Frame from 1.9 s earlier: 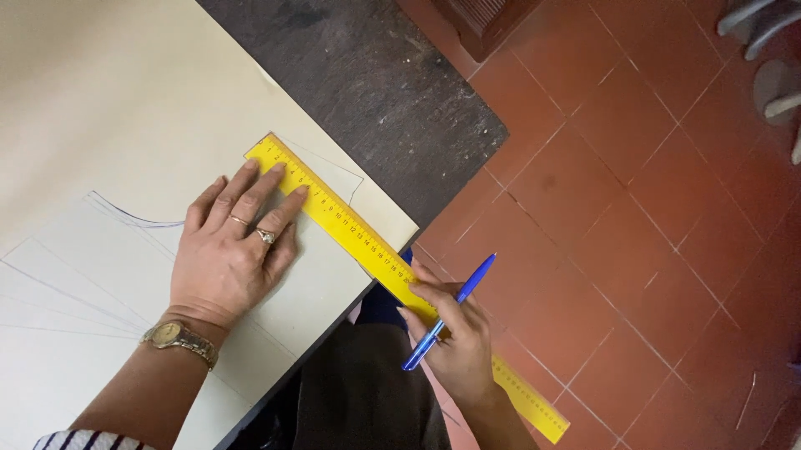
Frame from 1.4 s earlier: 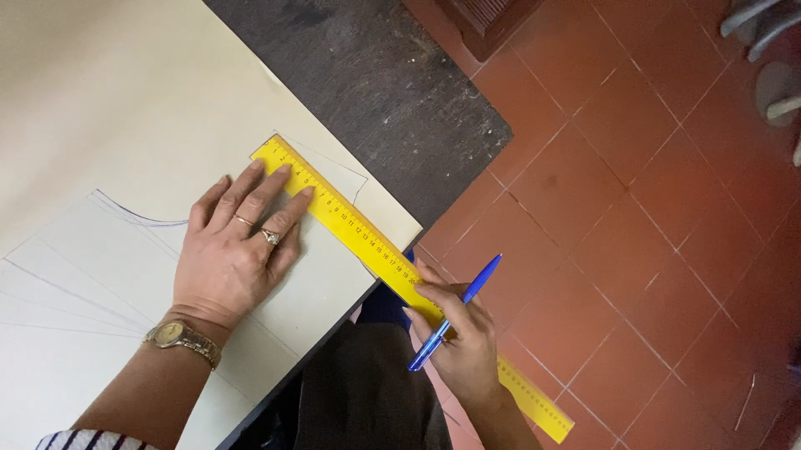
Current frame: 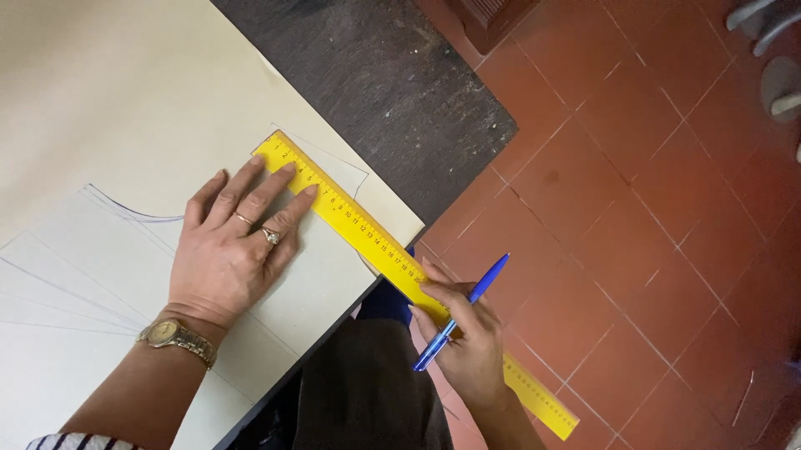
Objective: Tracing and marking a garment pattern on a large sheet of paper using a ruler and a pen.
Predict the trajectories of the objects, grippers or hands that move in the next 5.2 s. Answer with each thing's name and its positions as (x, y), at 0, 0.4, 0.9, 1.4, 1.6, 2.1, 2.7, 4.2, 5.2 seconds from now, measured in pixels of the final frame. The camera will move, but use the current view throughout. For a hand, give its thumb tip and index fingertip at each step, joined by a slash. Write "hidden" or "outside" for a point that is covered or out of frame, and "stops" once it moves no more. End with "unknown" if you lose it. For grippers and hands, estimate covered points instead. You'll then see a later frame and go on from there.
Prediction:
blue ballpoint pen: (462, 312) (463, 312) (464, 311) (468, 313) (461, 314) (457, 309) (453, 300) (457, 300) (453, 160)
left hand: (296, 223)/(313, 189) (298, 225)/(314, 188) (296, 226)/(314, 188) (297, 232)/(314, 188) (301, 234)/(316, 187) (299, 236)/(312, 189) (297, 228)/(314, 184) (300, 227)/(315, 184) (300, 241)/(311, 191)
right hand: (409, 313)/(423, 283) (410, 313)/(424, 282) (411, 313)/(423, 282) (407, 316)/(425, 278) (405, 320)/(416, 279) (404, 313)/(414, 281) (401, 302)/(414, 270) (404, 301)/(417, 270) (414, 137)/(390, 115)

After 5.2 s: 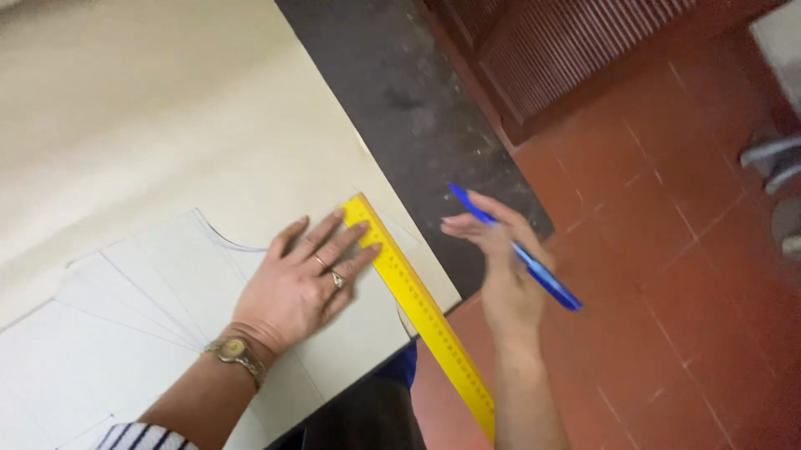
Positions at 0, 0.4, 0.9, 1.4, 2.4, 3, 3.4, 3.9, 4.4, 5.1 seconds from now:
yellow ruler: (441, 340) (432, 327) stops
blue ballpoint pen: (516, 247) (416, 145) (405, 142) stops
right hand: (489, 224)/(466, 200) (380, 163)/(375, 163) (375, 164)/(372, 168) stops

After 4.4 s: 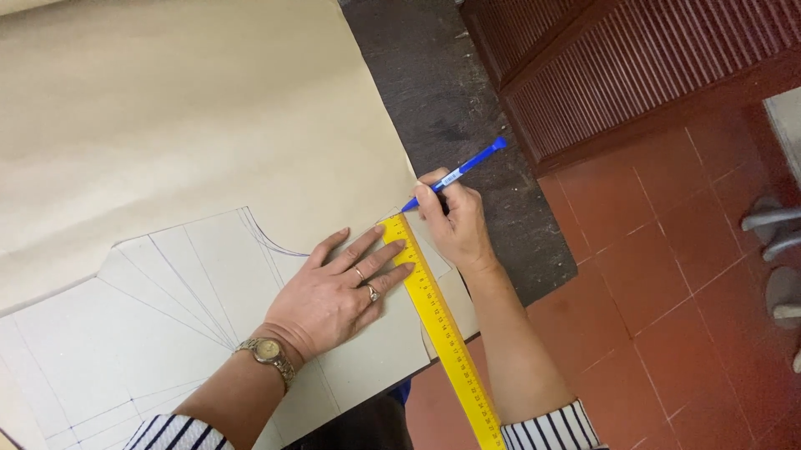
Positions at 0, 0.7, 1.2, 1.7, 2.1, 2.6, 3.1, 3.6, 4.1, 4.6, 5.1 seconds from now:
yellow ruler: (454, 354) (454, 353) (453, 352) (452, 352) (455, 358) (464, 371) stops
blue ballpoint pen: (453, 175) (453, 175) (470, 168) (467, 167) (467, 167) (473, 162) (470, 164) stops
right hand: (420, 189)/(417, 195) (419, 190)/(416, 195) (437, 177)/(428, 186) (434, 178)/(426, 183) (434, 176)/(427, 183) (440, 174)/(430, 180) stops

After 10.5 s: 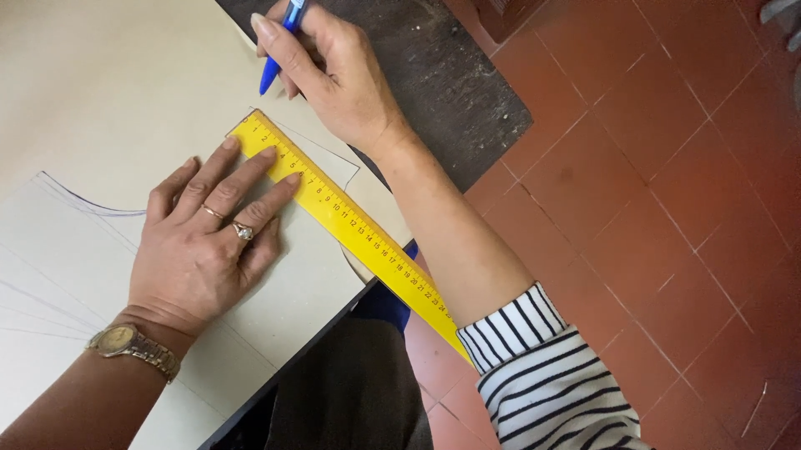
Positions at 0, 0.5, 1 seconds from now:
yellow ruler: (409, 283) (410, 282) (378, 272)
blue ballpoint pen: (290, 21) (290, 20) (318, 34)
left hand: (276, 219)/(296, 177) (279, 221)/(297, 176) (282, 238)/(292, 184)
right hand: (264, 31)/(266, 55) (264, 32)/(265, 53) (261, 60)/(264, 66)

